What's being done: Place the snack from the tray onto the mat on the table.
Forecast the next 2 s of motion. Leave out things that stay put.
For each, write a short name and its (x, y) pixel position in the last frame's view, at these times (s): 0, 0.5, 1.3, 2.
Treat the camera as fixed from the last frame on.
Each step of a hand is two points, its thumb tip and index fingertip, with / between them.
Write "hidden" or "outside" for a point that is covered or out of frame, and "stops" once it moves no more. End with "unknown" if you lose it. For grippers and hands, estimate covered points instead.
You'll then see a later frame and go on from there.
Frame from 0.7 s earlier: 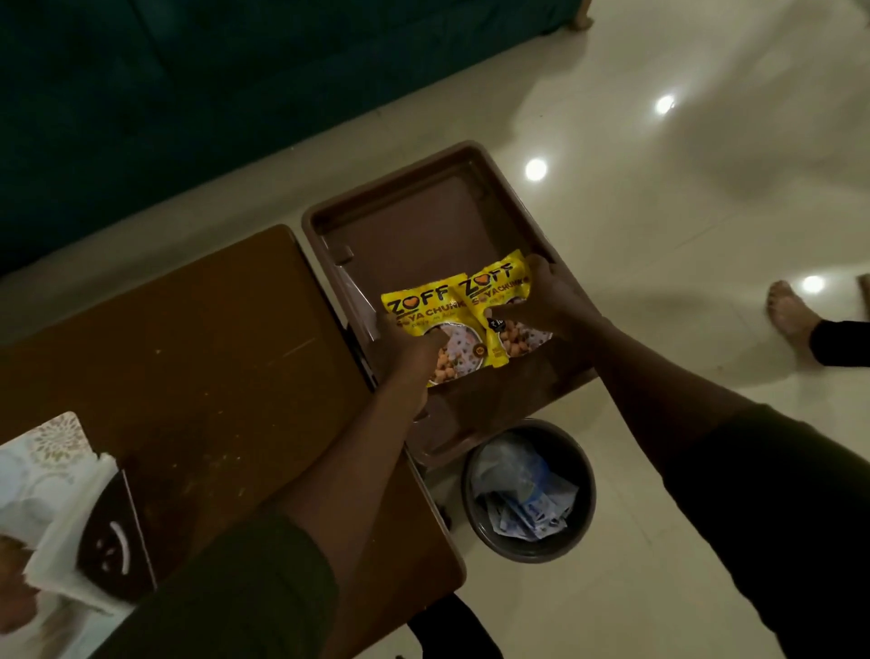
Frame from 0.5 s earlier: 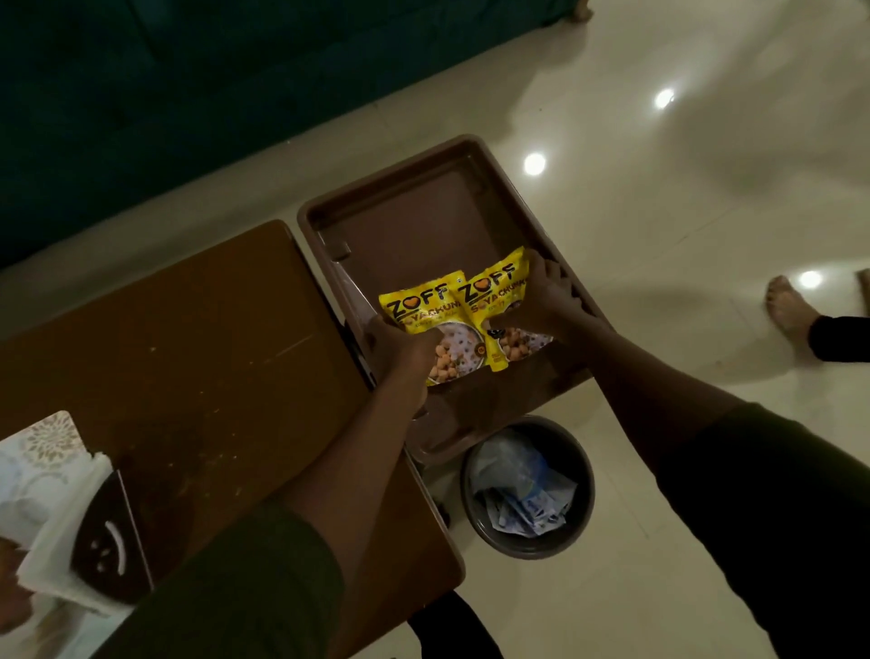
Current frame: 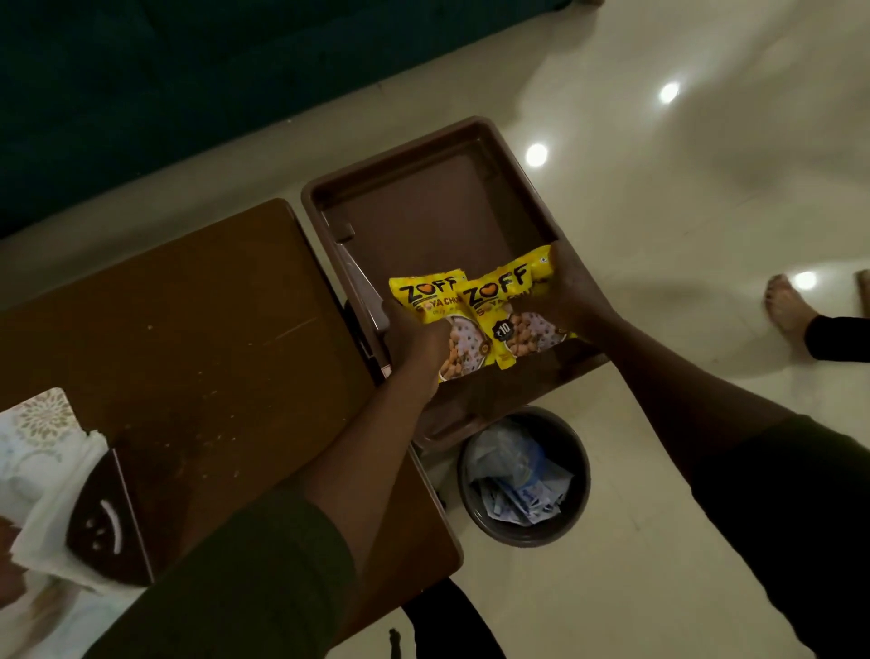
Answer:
yellow soya chunks packet: (442, 326) (343, 286) outside outside
yellow soya chunks packet: (518, 307) (481, 253) outside outside
left hand: (444, 319)/(400, 301) (334, 286)/(317, 268) outside outside
right hand: (509, 300)/(535, 269) (468, 240)/(502, 207) outside outside

